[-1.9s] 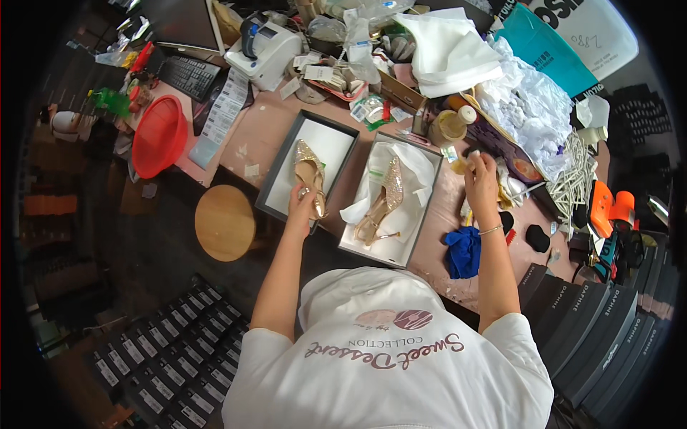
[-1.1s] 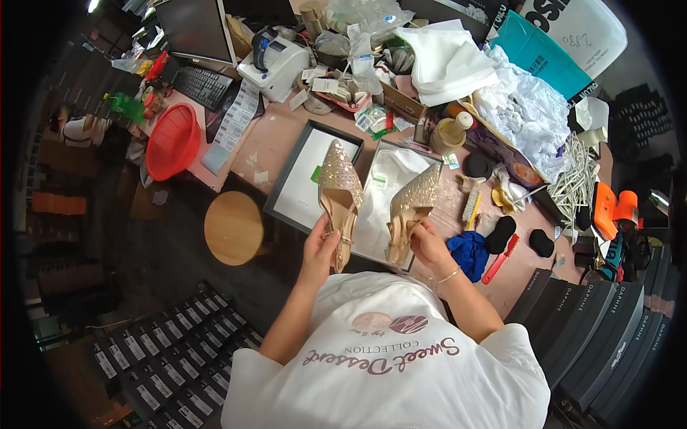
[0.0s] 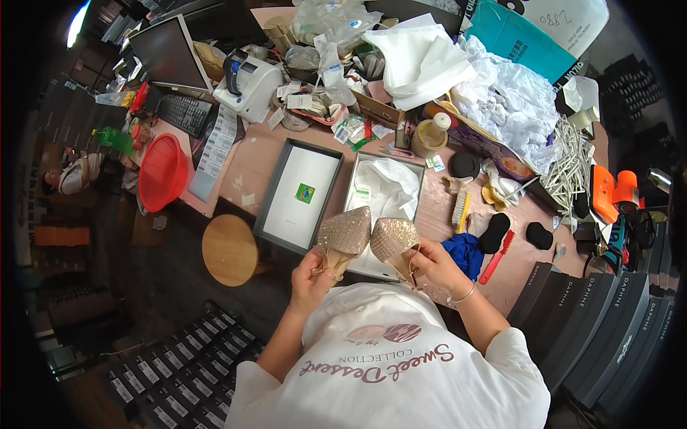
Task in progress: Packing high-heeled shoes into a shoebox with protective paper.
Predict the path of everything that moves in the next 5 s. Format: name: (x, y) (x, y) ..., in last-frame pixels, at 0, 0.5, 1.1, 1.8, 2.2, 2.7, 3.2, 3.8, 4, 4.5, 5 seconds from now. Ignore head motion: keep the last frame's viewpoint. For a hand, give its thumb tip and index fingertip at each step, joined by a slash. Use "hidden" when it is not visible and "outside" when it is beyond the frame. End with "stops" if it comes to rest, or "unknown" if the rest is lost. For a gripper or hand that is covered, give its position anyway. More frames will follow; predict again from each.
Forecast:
gold glitter high-heeled shoe: (342, 240) (341, 242) (350, 245) (352, 250) (345, 240) (346, 237) (289, 204) (284, 203) stops
gold glitter high-heeled shoe: (396, 245) (399, 247) (409, 242) (412, 242) (405, 233) (404, 229) (378, 198) stops
left hand: (331, 270)/(330, 252) (326, 267)/(319, 244) (348, 268)/(351, 294) (349, 265)/(354, 294) (346, 260)/(351, 284) (348, 256)/(353, 277) (285, 217)/(284, 212) (302, 207)/(289, 185) (353, 173)/(348, 145) (471, 152)/(464, 132) (465, 152)/(457, 139)
right hand: (407, 253)/(397, 245) (408, 250)/(397, 238) (391, 253)/(385, 276) (399, 250)/(385, 280) (396, 243)/(376, 264) (394, 239)/(376, 256) (418, 205)/(411, 200) (529, 91)/(528, 80) (505, 108)/(504, 107) (476, 138)/(475, 137) (476, 67)/(481, 60)

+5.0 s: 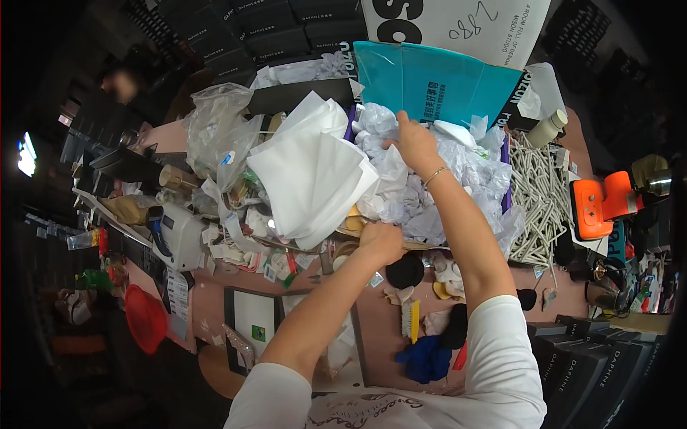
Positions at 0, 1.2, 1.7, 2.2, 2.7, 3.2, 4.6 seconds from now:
white tissue paper sheet: (386, 212) (281, 388) (278, 368) (279, 387) (338, 370) (335, 384) (293, 388)
white tissue paper sheet: hidden hidden hidden hidden hidden (447, 293) (375, 398)
left hand: (404, 253)/(392, 237) (262, 379)/(254, 358) (228, 375)/(220, 358) (282, 390)/(271, 375) (289, 398)/(297, 378) (285, 378)/(288, 365) (262, 378)/(264, 365)
right hand: (391, 136)/(396, 122) (327, 386)/(319, 360) (389, 357)/(384, 353) (298, 384)/(295, 377) (377, 349)/(370, 348) (438, 317)/(432, 313) (377, 417)/(372, 412)

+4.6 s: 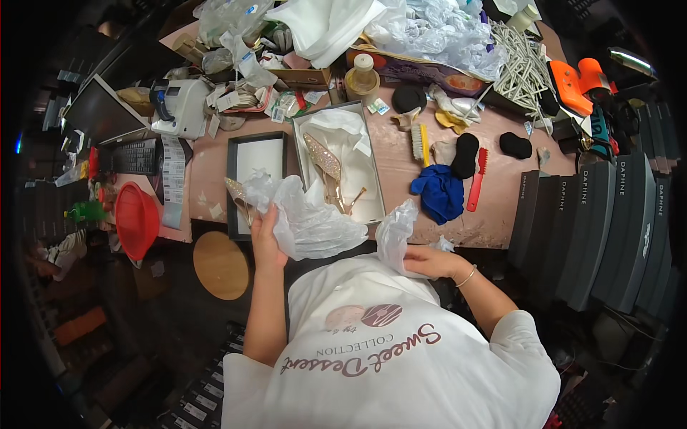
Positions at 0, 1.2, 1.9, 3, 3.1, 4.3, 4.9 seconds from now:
gold glitter high-heeled shoe: (237, 196) (237, 196) (237, 196) (237, 196) (237, 196) (302, 248) (327, 253)
white tissue paper sheet: (306, 220) (317, 231) (335, 213) (309, 230) (314, 228) (274, 159) (287, 210)
white tissue paper sheet: (396, 234) hidden (418, 228) stops
left hand: (271, 206)/(273, 194) (233, 241)/(245, 218) (265, 244)/(265, 237) (250, 255)/(253, 229) (246, 257)/(248, 232) (291, 264)/(304, 248) (319, 225)/(337, 215)
right hand: (401, 262)/(393, 260) (378, 202)/(372, 190) (400, 162)/(401, 152) (357, 222)/(342, 212) (387, 210)/(378, 201) (312, 198)/(310, 187) (344, 237)/(327, 229)

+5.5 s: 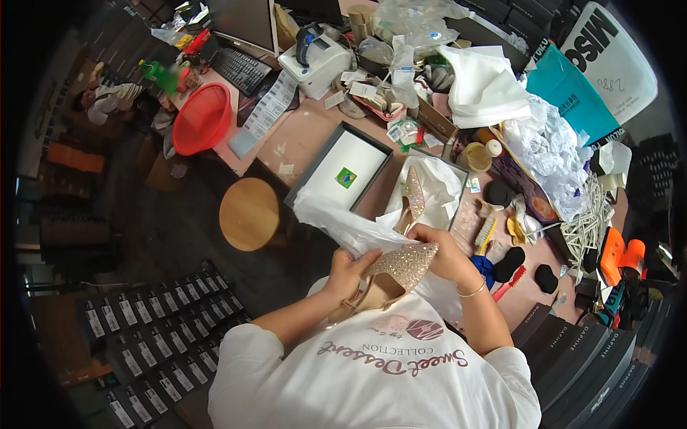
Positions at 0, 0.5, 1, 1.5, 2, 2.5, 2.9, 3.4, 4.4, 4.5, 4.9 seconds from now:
gold glitter high-heeled shoe: (391, 276) (382, 268) (373, 280) (362, 276) (366, 268) (361, 255) (357, 236) (377, 240) stops
white tissue paper sheet: (360, 234) (368, 237) (374, 259) (383, 259) (388, 245) (388, 232) (382, 211) (376, 213) stops
left hand: (375, 254)/(375, 241) (383, 274)/(387, 237) (376, 269)/(380, 236) (375, 265)/(378, 239) (380, 259)/(380, 234) (367, 245)/(372, 215) (351, 224)/(345, 197) (362, 210)/(371, 203) (368, 229)/(365, 193) (368, 230)/(365, 194) (366, 228)/(360, 196)
right hand: (407, 251)/(408, 244) (418, 239)/(414, 235) (416, 230)/(407, 218) (397, 287)/(380, 279) (388, 283)/(382, 275) (407, 227)/(407, 213) (398, 190)/(405, 195) (368, 246)/(371, 241) (383, 247)/(380, 237) (384, 238)/(381, 227) (378, 252)/(377, 242)

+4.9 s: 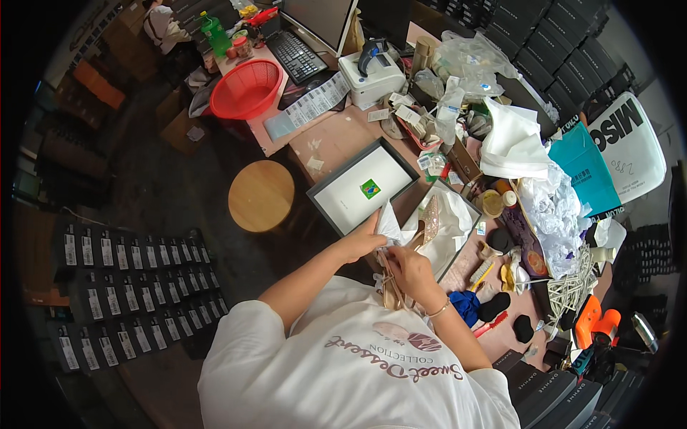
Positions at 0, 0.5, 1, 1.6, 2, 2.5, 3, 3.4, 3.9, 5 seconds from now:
gold glitter high-heeled shoe: (390, 255) (393, 255) (387, 255) (373, 264) (375, 282) (345, 179) stops
white tissue paper sheet: (389, 225) (394, 221) (393, 224) (393, 251) (395, 272) (364, 164) stops
white tissue paper sheet: (434, 323) (434, 323) (434, 323) (434, 323) (414, 305) (393, 285) (400, 298) (403, 259) (397, 264) (400, 268)
left hand: (382, 239)/(383, 208) (393, 241)/(394, 208) (382, 238)/(386, 207) (387, 253)/(403, 237) (381, 274)/(401, 258) (395, 222)/(398, 198) (402, 304)/(422, 275) (386, 248)/(388, 246) (340, 242)/(346, 237) (326, 245)/(337, 236)
right hand: (390, 263)/(392, 253) (399, 242)/(403, 217) (400, 250)/(409, 220) (416, 246)/(416, 233) (422, 250)/(412, 258) (409, 302)/(411, 297) (409, 301)/(411, 300) (420, 276)/(425, 257) (456, 269)/(455, 269) (474, 279)/(476, 272)

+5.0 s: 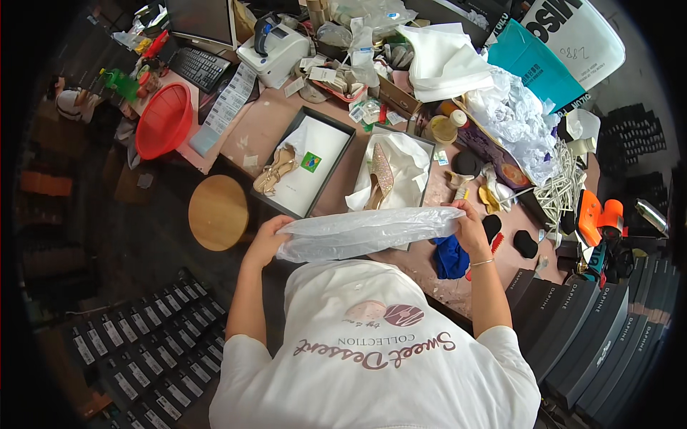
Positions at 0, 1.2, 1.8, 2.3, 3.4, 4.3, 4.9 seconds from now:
gold glitter high-heeled shoe: (379, 177) (379, 177) (379, 177) (379, 177) (379, 177) (323, 226) (361, 289)
white tissue paper sheet: (367, 233) (370, 235) (349, 206) (351, 211) (370, 209) (381, 173) (350, 221)
left hand: (289, 236)/(296, 224) (287, 217)/(297, 204) (304, 193)/(316, 175) (312, 189)/(315, 184) (232, 191)/(237, 191) (320, 203)/(339, 210) (360, 254)/(383, 245)
right hand: (452, 214)/(451, 206) (460, 250)/(451, 232) (361, 219)/(364, 212) (369, 209)/(369, 208) (382, 212)/(380, 212) (429, 194)/(433, 193) (381, 192)/(381, 188)

